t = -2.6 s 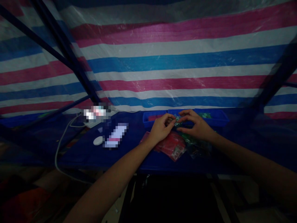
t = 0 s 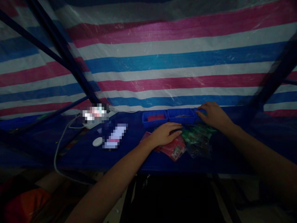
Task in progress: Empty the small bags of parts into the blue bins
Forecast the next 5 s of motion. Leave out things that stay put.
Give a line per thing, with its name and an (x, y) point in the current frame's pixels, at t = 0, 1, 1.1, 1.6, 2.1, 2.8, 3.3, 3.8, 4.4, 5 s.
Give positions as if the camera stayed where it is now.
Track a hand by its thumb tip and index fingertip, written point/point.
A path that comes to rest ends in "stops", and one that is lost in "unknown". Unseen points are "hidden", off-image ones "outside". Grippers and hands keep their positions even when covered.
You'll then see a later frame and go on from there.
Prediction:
small clear bag of green parts: (200, 112) (180, 121) (180, 121) (179, 119) (178, 122) (178, 120) (179, 119) (178, 119) (179, 119) (177, 122)
left hand: (182, 134)/(186, 129) (182, 127)/(182, 123) (180, 126)/(181, 125) (176, 123)/(176, 119) (177, 126)/(177, 120) (177, 123)/(175, 117) (179, 125)/(176, 118) (179, 125)/(177, 117) (179, 124)/(178, 119) (177, 123)/(175, 121)
right hand: (197, 112)/(196, 110) (185, 121)/(184, 118) (184, 122)/(183, 119) (183, 122)/(183, 118) (180, 127)/(177, 120) (181, 122)/(181, 117) (182, 123)/(182, 117) (181, 123)/(181, 117) (182, 123)/(182, 116) (181, 126)/(179, 122)

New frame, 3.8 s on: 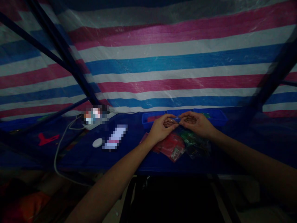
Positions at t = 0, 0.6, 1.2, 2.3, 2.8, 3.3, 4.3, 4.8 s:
small clear bag of green parts: (177, 120) (178, 120) (176, 123) (200, 108) (193, 115) (189, 116) (180, 119) (179, 121)
left hand: (179, 126)/(176, 118) (178, 125)/(177, 120) (176, 124)/(174, 122) (178, 130)/(179, 128) (177, 130)/(178, 130) (177, 130)/(177, 130) (175, 123)/(175, 122) (178, 125)/(179, 120)
right hand: (180, 124)/(180, 118) (181, 124)/(181, 117) (180, 126)/(178, 122) (199, 106)/(197, 103) (192, 114)/(189, 113) unknown

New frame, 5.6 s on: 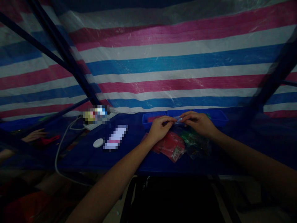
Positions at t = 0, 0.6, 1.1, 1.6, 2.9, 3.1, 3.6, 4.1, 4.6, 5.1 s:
red bag of small metal parts: (174, 148) (174, 148) (174, 148) (174, 148) (181, 125) (179, 119) (184, 117) (175, 119) (180, 118) (175, 117)
left hand: (173, 122)/(177, 121) (176, 123)/(178, 121) (173, 119)/(172, 115) (173, 122)/(175, 118) (177, 122)/(177, 124) (176, 122)/(176, 123) (176, 122)/(174, 116) (175, 123)/(176, 119) (175, 124)/(174, 115) (174, 122)/(175, 120)
right hand: (185, 121)/(181, 122) (184, 122)/(178, 122) (186, 119)/(179, 114) (186, 129)/(183, 125) (183, 117)/(183, 114) (181, 123)/(180, 114) (183, 119)/(187, 117) (183, 117)/(185, 111) (182, 121)/(185, 119) (184, 117)/(184, 113)

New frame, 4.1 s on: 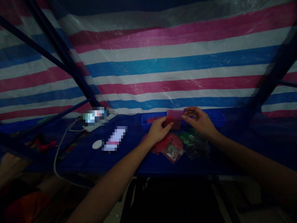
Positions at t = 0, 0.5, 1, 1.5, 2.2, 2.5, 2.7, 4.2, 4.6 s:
red bag of small metal parts: (174, 120) (179, 119) (174, 118) (183, 115) (179, 123) (180, 120) (180, 118) (175, 123) (175, 122)
left hand: (174, 124)/(175, 120) (175, 125)/(174, 116) (173, 123)/(174, 121) (178, 127)/(178, 119) (178, 129)/(179, 120) (176, 125)/(173, 117) (173, 121)/(168, 114) (180, 130)/(179, 116) (172, 123)/(169, 109)
right hand: (182, 118)/(184, 112) (181, 122)/(184, 120) (183, 118)/(183, 114) (182, 120)/(183, 115) (182, 122)/(182, 119) (185, 117)/(186, 117) (185, 116)/(185, 115) (181, 123)/(180, 121) (182, 120)/(183, 113)

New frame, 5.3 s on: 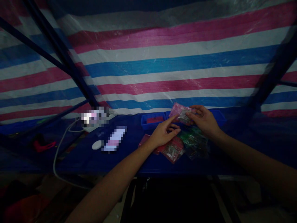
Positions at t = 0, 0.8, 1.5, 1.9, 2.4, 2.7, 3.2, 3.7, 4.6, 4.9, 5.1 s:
red bag of small metal parts: (182, 115) (152, 109) (160, 119) (162, 119) (154, 119) stops
red bag of small metal parts: (171, 149) (171, 149) (171, 149) (171, 149) (171, 149) (171, 148) (170, 148) (172, 130) (179, 126) (176, 122) (169, 120)
left hand: (180, 132)/(178, 114) (151, 115)/(146, 101) (162, 121)/(160, 118) (164, 121)/(162, 122) (165, 120)/(165, 120) (166, 120)/(168, 118) (167, 120)/(169, 119) (172, 124)/(176, 122) (176, 127)/(175, 117) (171, 120)/(168, 110) (170, 119)/(165, 108)
right hand: (187, 114)/(190, 108) (181, 119)/(181, 115) (181, 120)/(180, 117) (178, 146)/(171, 134) (178, 153)/(168, 140) (178, 156)/(168, 147) (178, 155)/(170, 148) (180, 124)/(176, 124) (185, 121)/(183, 120) (187, 117)/(182, 115) (185, 117)/(181, 111)

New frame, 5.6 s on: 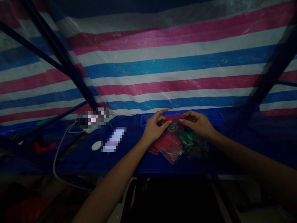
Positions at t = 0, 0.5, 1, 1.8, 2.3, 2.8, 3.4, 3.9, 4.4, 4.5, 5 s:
red bag of small metal parts: (174, 123) (178, 122) (173, 121) (176, 121) (175, 119) (176, 122) (178, 118) (179, 118) (180, 121) (179, 121) (153, 114)
left hand: (172, 122)/(168, 110) (172, 122)/(170, 112) (171, 122)/(171, 122) (172, 122)/(173, 121) (176, 127)/(174, 125) (176, 127)/(177, 126) (172, 121)/(169, 115) (173, 123)/(170, 114) (176, 126)/(173, 124) (176, 126)/(171, 121) (150, 112)/(144, 107)
right hand: (180, 122)/(181, 119) (180, 121)/(183, 119) (181, 119)/(181, 115) (180, 121)/(181, 119) (178, 127)/(176, 122) (178, 125)/(177, 117) (184, 115)/(185, 114) (185, 114)/(186, 114) (183, 117)/(183, 117) (184, 115)/(183, 117) (182, 117)/(180, 119)

